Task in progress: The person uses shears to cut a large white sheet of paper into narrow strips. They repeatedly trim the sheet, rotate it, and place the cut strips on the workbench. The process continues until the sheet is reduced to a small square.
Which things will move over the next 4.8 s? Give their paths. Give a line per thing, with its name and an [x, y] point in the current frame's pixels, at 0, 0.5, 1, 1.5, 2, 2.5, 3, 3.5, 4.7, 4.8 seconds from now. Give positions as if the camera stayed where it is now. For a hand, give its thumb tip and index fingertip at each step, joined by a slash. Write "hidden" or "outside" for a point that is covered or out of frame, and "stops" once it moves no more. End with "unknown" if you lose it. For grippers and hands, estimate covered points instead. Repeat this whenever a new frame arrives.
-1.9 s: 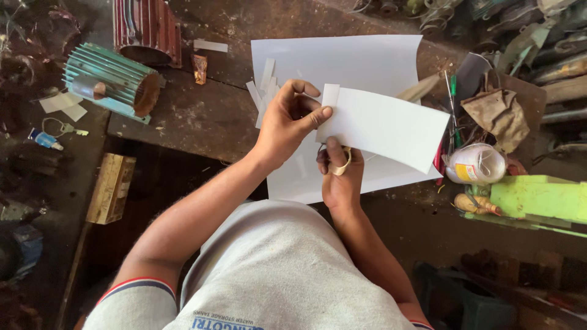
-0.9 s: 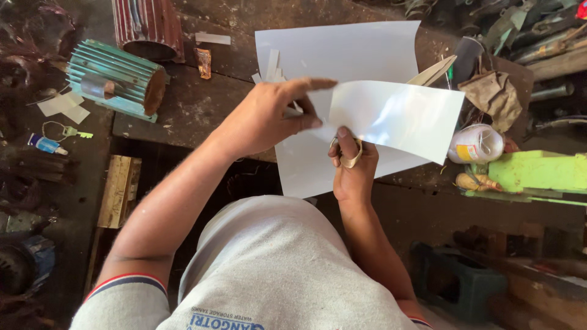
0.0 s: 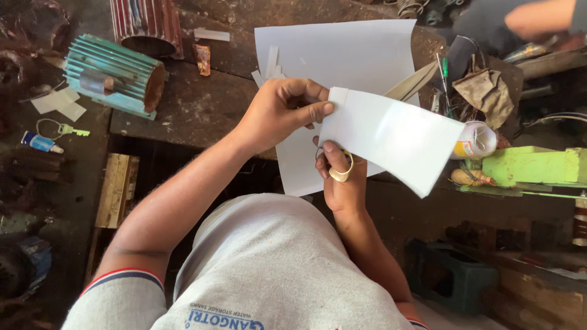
large brass-handled shears: [383, 116] [383, 116] [386, 115] [388, 113] [354, 131] [322, 139] [318, 139] [324, 138] [340, 147] [355, 138]
wide white paper piece: [390, 136] [392, 131] [394, 129] [402, 126] [401, 58] [417, 55] [416, 59] [413, 73] [366, 116] [379, 108]
narrow white paper strip: [332, 115] [332, 115] [332, 114] [335, 109] [325, 51] [334, 44] [332, 45] [341, 56] hidden hidden
left hand: [329, 109]/[332, 104] [327, 106]/[329, 103] [328, 105]/[329, 102] [333, 106]/[323, 109] [321, 51]/[318, 51] [327, 43]/[317, 55] [327, 43]/[315, 56] [337, 57]/[325, 67] [324, 101]/[325, 92] [325, 121]/[327, 112]
right hand: [328, 142]/[331, 129] [327, 143]/[328, 139] [328, 143]/[327, 140] [329, 138]/[333, 133] [331, 155]/[327, 157] [314, 195]/[302, 182] [303, 189]/[300, 184] [305, 183]/[305, 181] [331, 157]/[325, 149] [347, 130]/[343, 132]

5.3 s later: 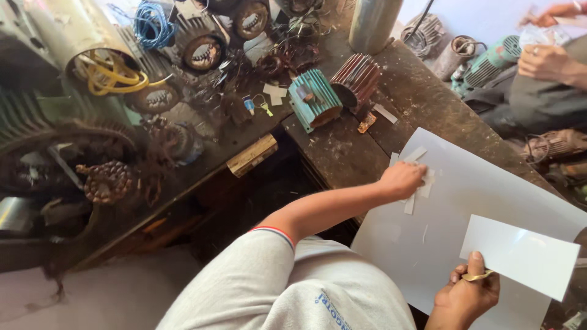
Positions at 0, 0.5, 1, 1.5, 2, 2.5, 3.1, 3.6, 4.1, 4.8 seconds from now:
large brass-handled shears: [486, 271] [480, 258] [525, 251] [535, 263] [532, 263] [539, 266] [441, 258] [440, 247] [439, 246] [460, 244]
wide white paper piece: [520, 255] [518, 237] [529, 258] [531, 267] [526, 267] [535, 269] [539, 202] [552, 214] [555, 217] [548, 253]
narrow white paper strip: hidden [473, 215] [466, 218] [473, 228] [470, 226] [475, 224] [475, 174] [485, 184] [485, 184] [490, 209]
left hand: [424, 182]/[420, 175] [473, 217]/[463, 210] [463, 219]/[458, 217] [481, 215]/[487, 205] [479, 207]/[478, 209] [470, 228]/[458, 227] [472, 175]/[467, 177] [481, 183]/[472, 185] [480, 184]/[474, 188] [484, 210]/[471, 210]
right hand: [477, 255]/[479, 262] [474, 235]/[477, 233] [456, 248]/[460, 238] [460, 251]/[463, 245] [456, 247]/[463, 242] [462, 246]/[468, 241] [422, 286]/[409, 278] [421, 292]/[402, 278] [407, 278]/[403, 280] [416, 265]/[413, 274]

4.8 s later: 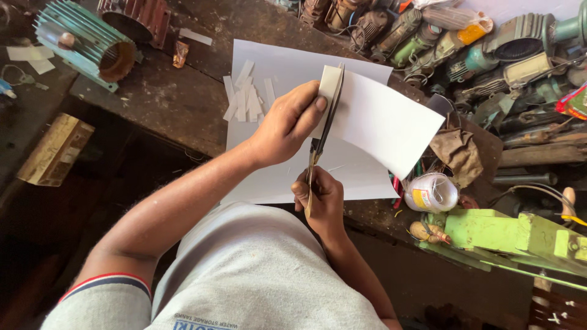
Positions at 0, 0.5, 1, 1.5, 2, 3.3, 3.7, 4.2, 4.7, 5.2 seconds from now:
large brass-handled shears: [320, 142] [308, 161] [391, 132] [391, 144] [382, 140] [388, 146] [313, 168] [313, 153] [311, 154] [317, 152]
wide white paper piece: [380, 117] [325, 104] [353, 139] [362, 139] [368, 140] [373, 145] [377, 83] [384, 94] [387, 96] [379, 106]
narrow white paper strip: [327, 99] [324, 113] [322, 124] [320, 133] [333, 120] [336, 122] [333, 64] [340, 76] [343, 76] [342, 89]
left hand: [322, 102]/[314, 107] [309, 90]/[318, 88] [314, 146]/[317, 143] [317, 135]/[310, 132] [332, 116]/[331, 115] [334, 125]/[326, 126] [328, 66]/[319, 70] [336, 76]/[323, 83] [337, 76]/[327, 83] [338, 89]/[331, 93]
right hand: [294, 184]/[297, 190] [293, 190]/[294, 194] [343, 152]/[348, 151] [341, 149]/[342, 149] [325, 149]/[327, 147] [328, 153]/[325, 150] [302, 199]/[291, 196] [300, 199]/[287, 191] [292, 194]/[287, 190] [292, 189]/[290, 188]

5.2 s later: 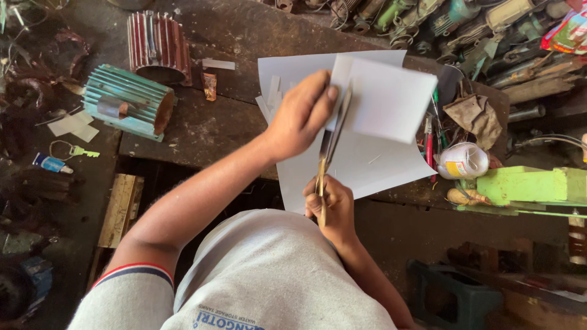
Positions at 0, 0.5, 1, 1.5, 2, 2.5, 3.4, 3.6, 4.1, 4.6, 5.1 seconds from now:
large brass-handled shears: [326, 154] [334, 142] [329, 156] [425, 127] [412, 134] [396, 131] [400, 133] [401, 134] [400, 133] [397, 133] [328, 174]
wide white paper piece: [381, 97] [387, 111] [349, 97] [386, 125] [378, 129] [379, 131] [381, 134] [382, 135] [382, 138] [381, 139] [375, 66]
narrow white paper strip: [338, 88] [342, 96] [321, 76] [293, 76] [346, 122] [346, 121] [349, 120] [350, 121] [351, 121] [350, 121] [335, 57]
left hand: [334, 89]/[328, 94] [339, 99]/[335, 105] [325, 87]/[318, 91] [298, 85]/[291, 84] [346, 130]/[329, 128] [349, 103]/[352, 98] [347, 122]/[335, 127] [345, 124]/[335, 128] [349, 125]/[332, 132] [347, 123]/[335, 131] [332, 57]/[323, 65]
right hand: [308, 197]/[307, 195] [312, 184]/[313, 189] [319, 187]/[315, 185] [375, 142]/[377, 146] [358, 144]/[357, 145] [345, 148]/[342, 148] [344, 151]/[343, 150] [343, 151]/[343, 151] [343, 150]/[342, 145] [341, 150]/[340, 151] [328, 211]/[315, 202]

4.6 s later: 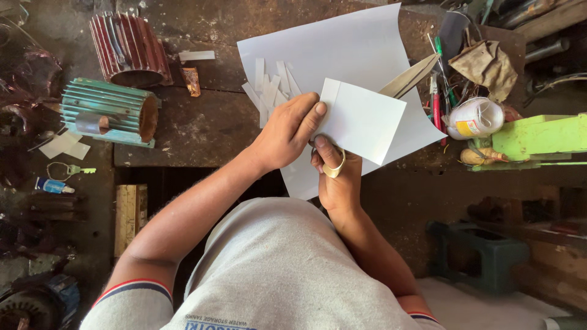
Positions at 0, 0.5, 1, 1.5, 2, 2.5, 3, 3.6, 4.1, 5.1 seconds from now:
large brass-handled shears: [378, 110] [314, 162] [303, 146] [309, 142] [319, 132] [320, 131] [359, 96] [357, 89] [333, 87] [344, 99]
wide white paper piece: [361, 119] [337, 42] [332, 55] [337, 55] [350, 77] [357, 98] [334, 111] [321, 101] [291, 106] [314, 101]
narrow white paper strip: [326, 105] [292, 39] [288, 57] [291, 59] [309, 83] [315, 91] [305, 113] [295, 111] [279, 89] [284, 101]
left hand: [322, 107]/[312, 117] [288, 39]/[281, 49] [284, 58]/[273, 71] [288, 60]/[280, 73] [305, 86]/[298, 93] [310, 92]/[302, 103] [314, 123]/[313, 117] [292, 110]/[290, 111] [273, 93]/[269, 90] [280, 99]/[279, 97]
right hand: [321, 137]/[322, 136] [317, 201]/[306, 192] [306, 199]/[297, 190] [302, 192]/[308, 191] [314, 185]/[314, 183] [316, 178]/[314, 181] [332, 135]/[329, 133] [323, 117]/[326, 120] [305, 119]/[310, 120] [295, 134]/[298, 129]

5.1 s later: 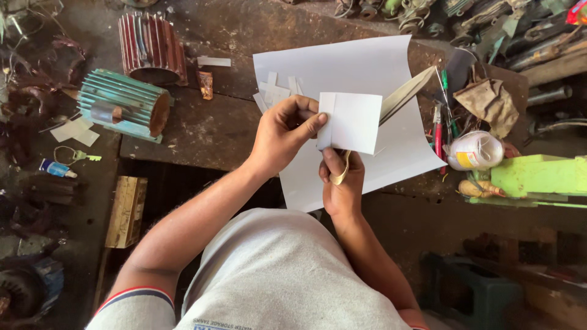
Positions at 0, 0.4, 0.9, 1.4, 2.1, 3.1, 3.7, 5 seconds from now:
large brass-handled shears: [378, 122] [382, 121] [383, 123] [384, 123] [385, 120] [318, 164] [313, 159] [366, 151]
wide white paper piece: [351, 122] [356, 129] [356, 131] [355, 132] [355, 132] [342, 77] [349, 83] [361, 107]
narrow white paper strip: [326, 119] [330, 121] [332, 121] [331, 121] [330, 121] [311, 73] [317, 76] [347, 98]
left hand: [323, 117]/[321, 115] [328, 121]/[324, 121] [330, 121]/[323, 122] [329, 123]/[323, 124] [330, 129]/[319, 135] [311, 76]/[316, 65] [317, 80]/[313, 88] [352, 103]/[352, 98]
right hand: [328, 151]/[330, 146] [329, 149]/[331, 147] [329, 150]/[329, 148] [327, 152]/[329, 150] [324, 153]/[329, 148] [321, 214]/[303, 200] [296, 200]/[300, 204] [345, 174]/[340, 182]

